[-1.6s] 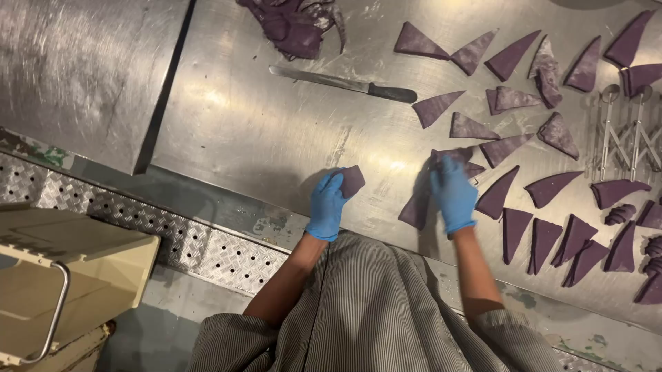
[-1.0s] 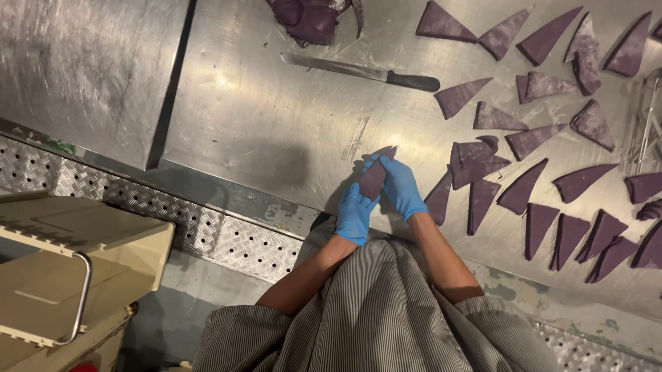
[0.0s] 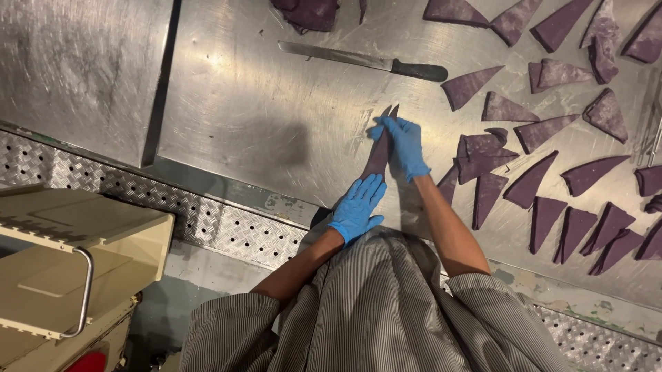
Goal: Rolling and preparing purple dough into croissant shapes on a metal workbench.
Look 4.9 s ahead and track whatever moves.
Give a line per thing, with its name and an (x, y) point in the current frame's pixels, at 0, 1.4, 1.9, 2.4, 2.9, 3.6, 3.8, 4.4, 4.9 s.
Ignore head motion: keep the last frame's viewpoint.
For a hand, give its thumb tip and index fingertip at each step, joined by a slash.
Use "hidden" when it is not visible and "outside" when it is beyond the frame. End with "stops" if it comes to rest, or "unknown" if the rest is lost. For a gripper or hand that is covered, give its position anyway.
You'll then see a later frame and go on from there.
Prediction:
left hand: (384, 218)/(381, 183) (360, 189)/(366, 163) (353, 183)/(357, 178) (366, 183)/(363, 173) (364, 190)/(365, 180) (370, 179)/(366, 170) stops
right hand: (385, 120)/(376, 121) (384, 192)/(390, 175) (383, 191)/(385, 184) (378, 185)/(385, 175) (379, 194)/(382, 182) (375, 181)/(385, 171) (373, 187)/(378, 174) (378, 183)/(378, 175) (378, 178)/(380, 168)

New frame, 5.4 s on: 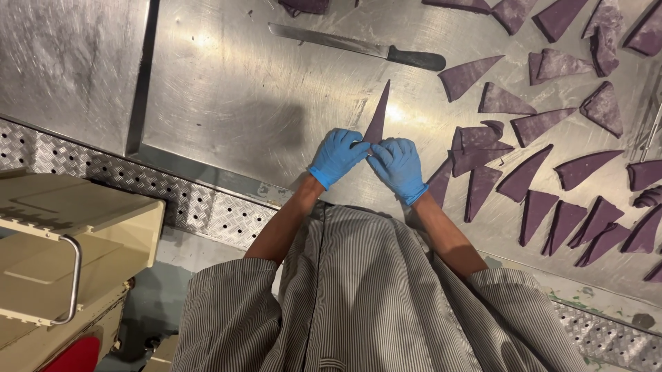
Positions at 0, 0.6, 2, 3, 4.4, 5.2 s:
purple dough triangle rolled into a croissant: (375, 131) (376, 127) (429, 171) (489, 196) (521, 212) (516, 212)
left hand: (365, 154)/(366, 145) (367, 149)/(369, 136) (416, 176)/(425, 168) (472, 204)/(484, 190) (508, 215)/(520, 198) (507, 213)/(518, 202)
right hand: (369, 156)/(375, 144) (371, 153)/(377, 136) (434, 179)/(443, 142) (493, 210)/(507, 172) (532, 221)/(552, 186) (526, 223)/(550, 195)

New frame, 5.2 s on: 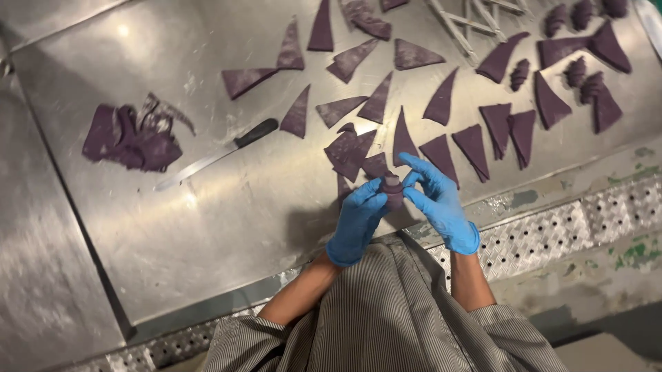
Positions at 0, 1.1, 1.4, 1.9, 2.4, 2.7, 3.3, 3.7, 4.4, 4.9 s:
purple dough triangle rolled into a croissant: (392, 190) (601, 51) (584, 50) (587, 53) hidden hidden hidden hidden outside outside
purple dough croissant: (614, 5) (614, 5) (614, 5) (614, 5) (595, 6) (591, 7) (589, 6) (587, 9) outside outside
left hand: (383, 197)/(392, 179) (368, 153)/(372, 144) (369, 154)/(371, 143) (371, 151)/(375, 141) (370, 153)/(373, 143) (370, 155)/(373, 144) (368, 155)/(370, 144) (377, 154)/(380, 144) (571, 161)/(563, 156) outside
right hand: (404, 194)/(405, 158) (585, 55)/(593, 66) (563, 61)/(584, 65) (566, 66)/(581, 66) (573, 33)/(579, 29) (566, 36)/(577, 33) (561, 34)/(568, 27) (556, 34)/(570, 16) (627, 156)/(652, 121) outside

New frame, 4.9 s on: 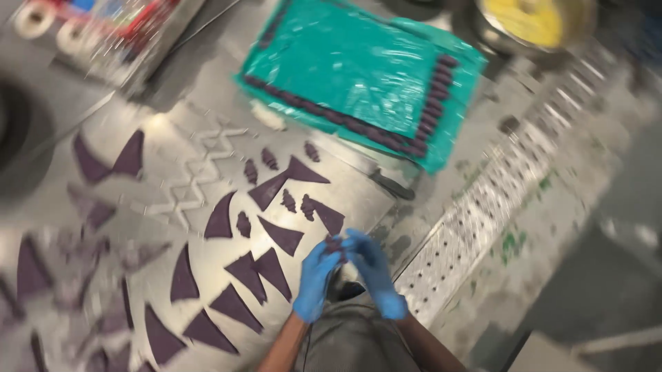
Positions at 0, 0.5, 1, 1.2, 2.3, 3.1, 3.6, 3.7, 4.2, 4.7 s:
purple dough triangle rolled into a croissant: (312, 152) (312, 152) hidden hidden hidden hidden (256, 195) (256, 208) (247, 123) (232, 95)
purple dough croissant: (333, 246) (228, 110) (200, 90) (197, 96) (185, 111) (224, 118) stops
purple dough croissant: (269, 158) (269, 158) (269, 158) (269, 158) (269, 158) (269, 158) (225, 212) (227, 218) (235, 219) (246, 133)
left hand: (334, 253)/(337, 239) (239, 111)/(238, 108) (210, 85)/(179, 92) (207, 92)/(177, 99) (191, 110)/(185, 118) (214, 125)/(186, 137) (223, 213)/(196, 212) (225, 216)/(198, 216) (233, 210)/(220, 210) (245, 119)/(234, 116)
right hand: (350, 255)/(350, 235) (369, 201)/(364, 191) (399, 145)/(389, 141) (386, 136)/(376, 132) (365, 128)/(357, 122) (348, 132)/(340, 126) (258, 208)/(263, 198) (257, 218)/(259, 205) (253, 135)/(246, 123) (235, 104)/(227, 85)

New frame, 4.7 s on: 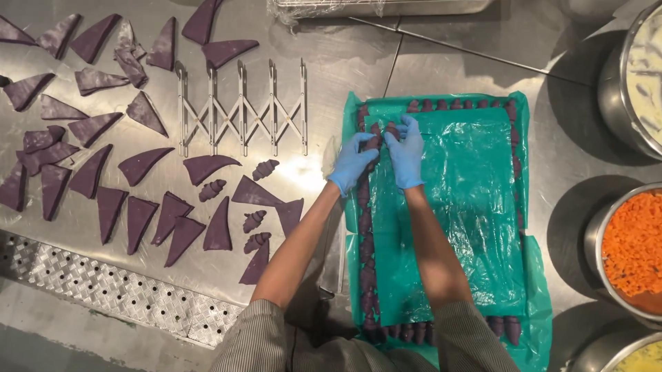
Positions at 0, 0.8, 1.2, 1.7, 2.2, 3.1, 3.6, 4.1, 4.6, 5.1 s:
purple dough triangle rolled into a croissant: (392, 131) (385, 144) (381, 150) stops
purple dough croissant: (370, 147) (414, 148) (410, 137) (395, 150) stops
purple dough croissant: (265, 169) (265, 169) (265, 169) (270, 167) (221, 207) (353, 220) (374, 213) (425, 157) (408, 137) (417, 148)
purple dough croissant: (257, 242) (257, 242) (257, 242) (245, 239) (236, 236) (421, 147) (413, 147) (403, 148) stops
purple dough croissant: (253, 220) (253, 220) (253, 220) (253, 220) (253, 220) (253, 220) (253, 220) (253, 220) (247, 232) (240, 244)
left hand: (376, 151)/(375, 137) (399, 148)/(396, 131) (349, 155)/(345, 141) (264, 168)/(258, 168) (209, 223)/(210, 215) (347, 218)/(350, 208) (372, 210)/(373, 200) (412, 158)/(411, 149) (247, 234)/(228, 221) (234, 254)/(231, 248)
right hand: (386, 135)/(403, 117) (407, 156)/(416, 142) (401, 141)/(413, 136) (331, 187)/(335, 176) (241, 245)/(242, 237) (414, 150)/(425, 145) (410, 149)/(422, 142) (425, 164)/(432, 148) (403, 143)/(409, 132) (287, 201)/(286, 186)

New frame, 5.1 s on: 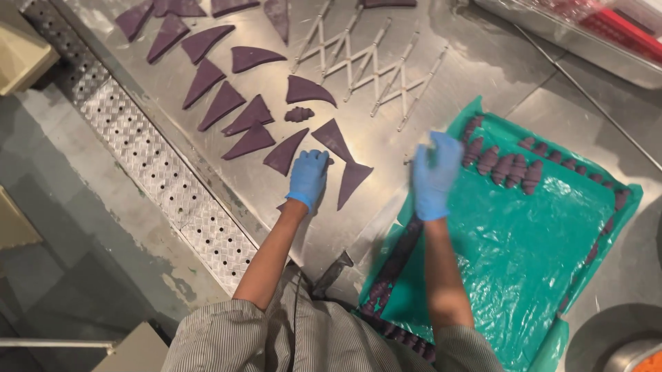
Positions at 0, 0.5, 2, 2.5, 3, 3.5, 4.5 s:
purple dough croissant: (327, 161) (291, 236) (502, 241) (616, 211) (591, 197) (568, 179) hidden
purple dough croissant: (299, 115) (303, 131) (569, 183) (569, 183) (569, 183) (569, 183) hidden
left hand: (325, 165)/(326, 158) (280, 238)/(288, 224) (498, 236)/(500, 224) (600, 211)/(598, 189) (438, 221)/(439, 207) (282, 239)/(281, 228) (152, 120)/(155, 112)
right hand: (420, 149)/(431, 135) (296, 144)/(294, 126) (598, 208)/(616, 210) (603, 219)/(626, 208) (577, 194)/(595, 197) (512, 183)/(510, 189) (198, 39)/(202, 19)

